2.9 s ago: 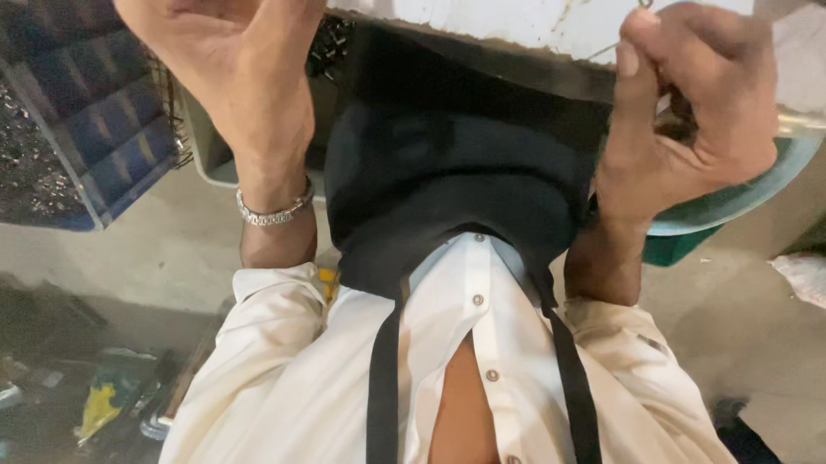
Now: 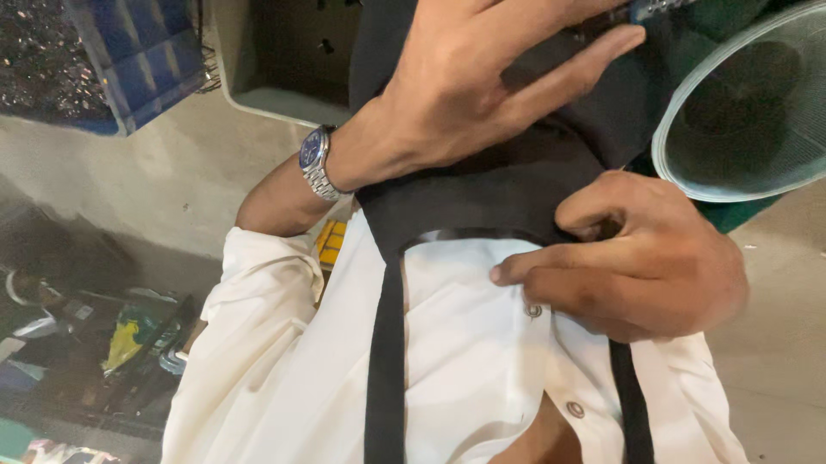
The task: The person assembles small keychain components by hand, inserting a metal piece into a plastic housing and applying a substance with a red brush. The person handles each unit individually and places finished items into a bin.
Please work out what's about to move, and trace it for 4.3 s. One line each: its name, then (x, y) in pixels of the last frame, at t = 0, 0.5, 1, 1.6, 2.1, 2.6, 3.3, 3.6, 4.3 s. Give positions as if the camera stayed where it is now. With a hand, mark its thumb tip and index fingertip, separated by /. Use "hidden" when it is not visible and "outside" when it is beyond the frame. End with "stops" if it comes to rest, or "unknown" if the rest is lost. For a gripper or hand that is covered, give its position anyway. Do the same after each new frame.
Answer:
grey lock cylinder with key: hidden hidden hidden (694, 26) outside outside outside outside hidden
right hand: (551, 288)/(551, 275) (556, 277)/(544, 266) (697, 151)/(732, 136) (717, 32)/(758, 27) outside outside outside outside outside

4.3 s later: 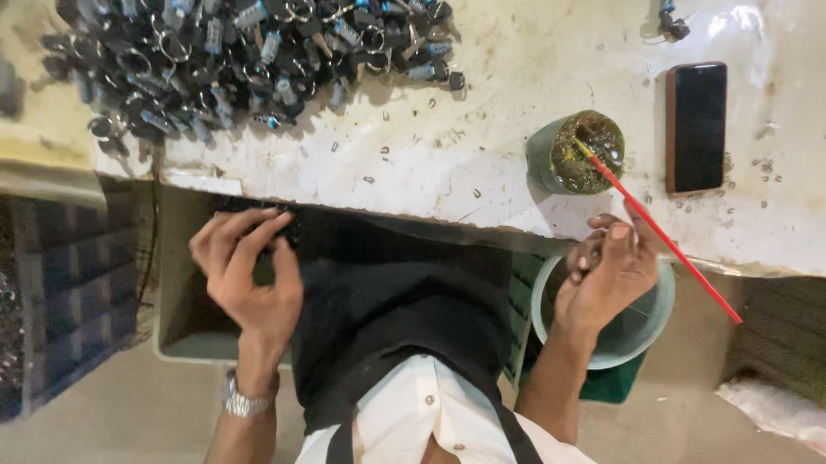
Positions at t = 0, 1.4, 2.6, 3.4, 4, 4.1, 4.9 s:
red brush: (659, 232) (659, 232) (659, 232) (659, 232) (584, 251) (583, 251) (652, 232)
grey lock cylinder with key: hidden (409, 188) (439, 224) (430, 215) (454, 214) (451, 214) hidden
left hand: (284, 232)/(285, 212) (404, 195)/(406, 176) (440, 236)/(430, 209) (432, 232)/(426, 203) (451, 231)/(444, 206) (449, 231)/(442, 207) (349, 98)/(326, 91)
right hand: (614, 225)/(621, 208) (461, 163)/(467, 162) (460, 228)/(465, 221) (634, 241)/(649, 225) (602, 260)/(600, 251) (610, 257)/(605, 249) (465, 221)/(468, 203)

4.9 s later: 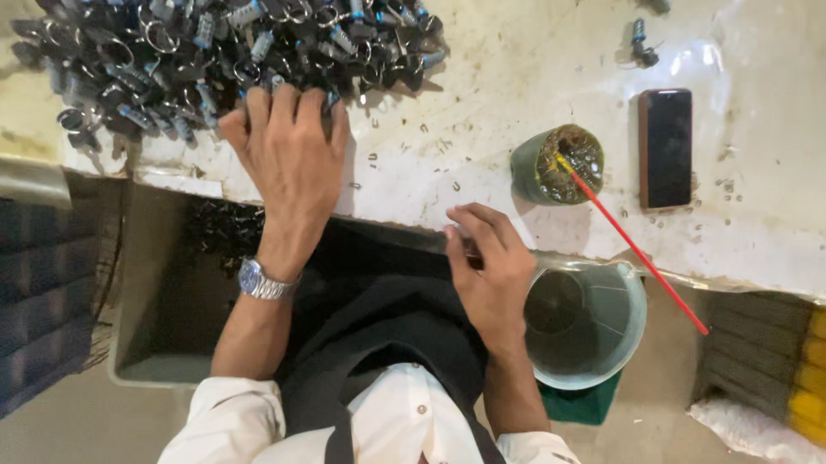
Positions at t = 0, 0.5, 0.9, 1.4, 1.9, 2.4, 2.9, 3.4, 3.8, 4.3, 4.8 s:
red brush: (632, 245) (632, 245) (632, 245) (632, 245) (632, 245) (632, 245) (632, 245) (632, 245) (632, 245) (632, 245) (640, 265)
grey lock cylinder with key: hidden (322, 179) (405, 201) (414, 213) (399, 208) (429, 256) (420, 244) (399, 187) (441, 240) (448, 245) (437, 225)
left hand: (339, 105)/(315, 97) (325, 179)/(341, 156) (407, 217)/(405, 183) (408, 229)/(416, 200) (405, 220)/(407, 195) (433, 264)/(435, 234) (429, 254)/(422, 232) (405, 210)/(401, 163) (437, 259)/(431, 233) (440, 262)/(437, 236) (437, 241)/(432, 213)
right hand: (452, 230)/(456, 212) (450, 209)/(451, 191) (451, 215)/(458, 209) (463, 204)/(469, 206) (455, 234)/(455, 217) (455, 248)/(460, 235) (444, 243)/(450, 233) (474, 241)/(482, 234) (453, 243)/(464, 235) (505, 238)/(522, 236) (665, 281)/(652, 268)

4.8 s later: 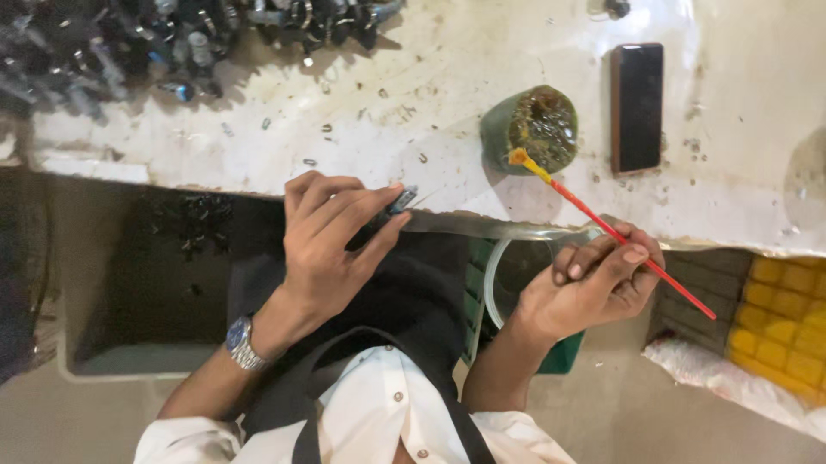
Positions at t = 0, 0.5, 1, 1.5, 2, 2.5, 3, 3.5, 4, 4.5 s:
red brush: (613, 233) (538, 227) (604, 208) (604, 208) (604, 208) (604, 208) (604, 208) (555, 223) (636, 229) (611, 201)
grey lock cylinder with key: hidden hidden hidden (271, 50) (382, 192) (415, 220) (409, 222) (413, 208) (335, 217) hidden
left hand: (403, 219)/(395, 189) (400, 219)/(391, 190) (282, 171)/(272, 144) (274, 67)/(255, 39) (370, 197)/(378, 170) (410, 239)/(402, 210) (408, 237)/(402, 206) (412, 223)/(407, 192) (334, 225)/(321, 201) (334, 56)/(328, 13)
right hand: (637, 248)/(624, 234) (573, 234)/(563, 226) (550, 199)/(551, 195) (402, 186)/(413, 150) (430, 217)/(436, 207) (430, 219)/(441, 212) (554, 205)/(564, 192) (581, 234)/(577, 221) (633, 227)/(628, 215) (475, 210)/(477, 199)

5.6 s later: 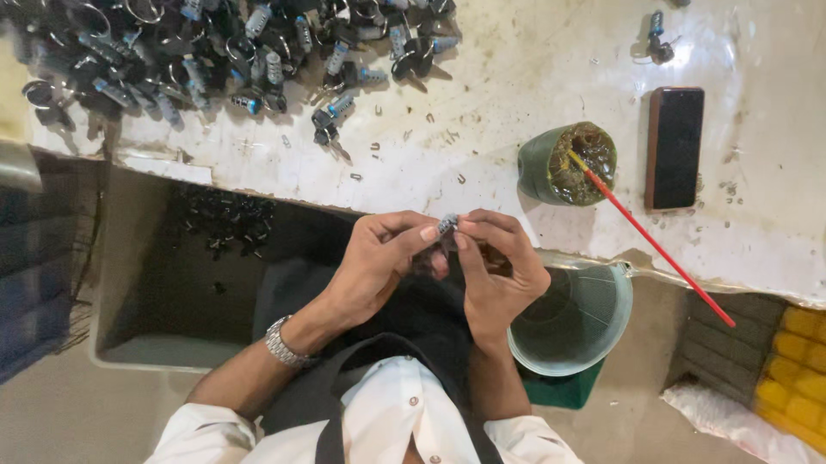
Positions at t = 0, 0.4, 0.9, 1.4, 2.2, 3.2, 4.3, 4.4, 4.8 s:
red brush: (650, 238) (650, 238) (650, 238) (650, 238) (650, 238) (644, 264) (640, 238) stops
grey lock cylinder with key: (447, 228) (446, 236) (449, 242) (450, 244) (442, 246) (431, 231) hidden hidden hidden
grey lock cylinder with key: hidden hidden hidden hidden hidden hidden (355, 184) (373, 182) (393, 196)
left hand: (430, 235)/(445, 232) (429, 244)/(441, 234) (433, 247)/(445, 243) (435, 252)/(442, 244) (428, 243)/(439, 243) (400, 231)/(418, 229) (357, 199)/(342, 170) (372, 205)/(362, 168) (390, 211)/(383, 182)
right hand: (460, 234)/(471, 224) (454, 240)/(469, 237) (458, 245)/(473, 243) (457, 247)/(473, 243) (559, 234)/(571, 233) (652, 269)/(641, 260) (412, 193)/(419, 154) (420, 198)/(430, 165) (457, 199)/(460, 182)

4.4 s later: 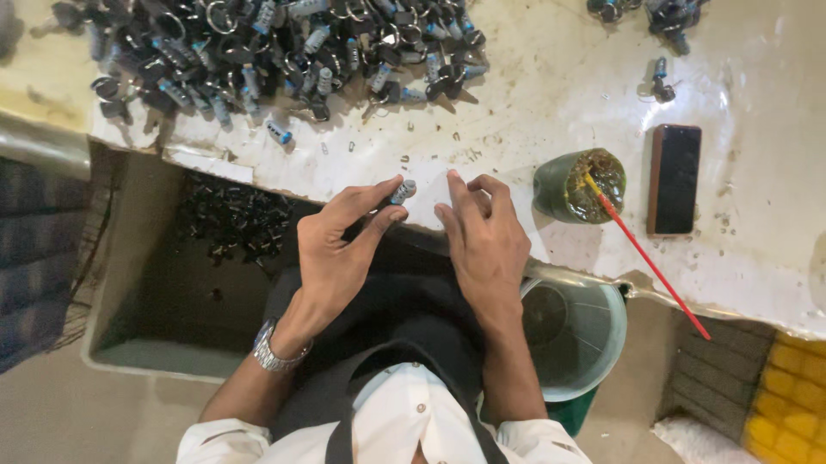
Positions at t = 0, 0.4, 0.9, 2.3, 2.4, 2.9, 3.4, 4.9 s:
red brush: (647, 255) (647, 255) (647, 255) (602, 281) (590, 281) (657, 268) (650, 265) (650, 265)
grey lock cylinder with key: (403, 192) (421, 206) (443, 223) (480, 235) (477, 234) hidden hidden hidden
left hand: (399, 213)/(394, 178) (416, 220)/(414, 192) (439, 239)/(437, 213) (474, 250)/(476, 224) (471, 250)/(473, 224) (332, 213)/(329, 195) (394, 103)/(400, 82) (455, 258)/(461, 228)
right hand: (442, 211)/(454, 181) (475, 215)/(480, 199) (477, 233)/(484, 222) (640, 305)/(627, 294) (622, 301)/(611, 291) (664, 281)/(657, 273) (468, 230)/(473, 209) (478, 244)/(492, 240)

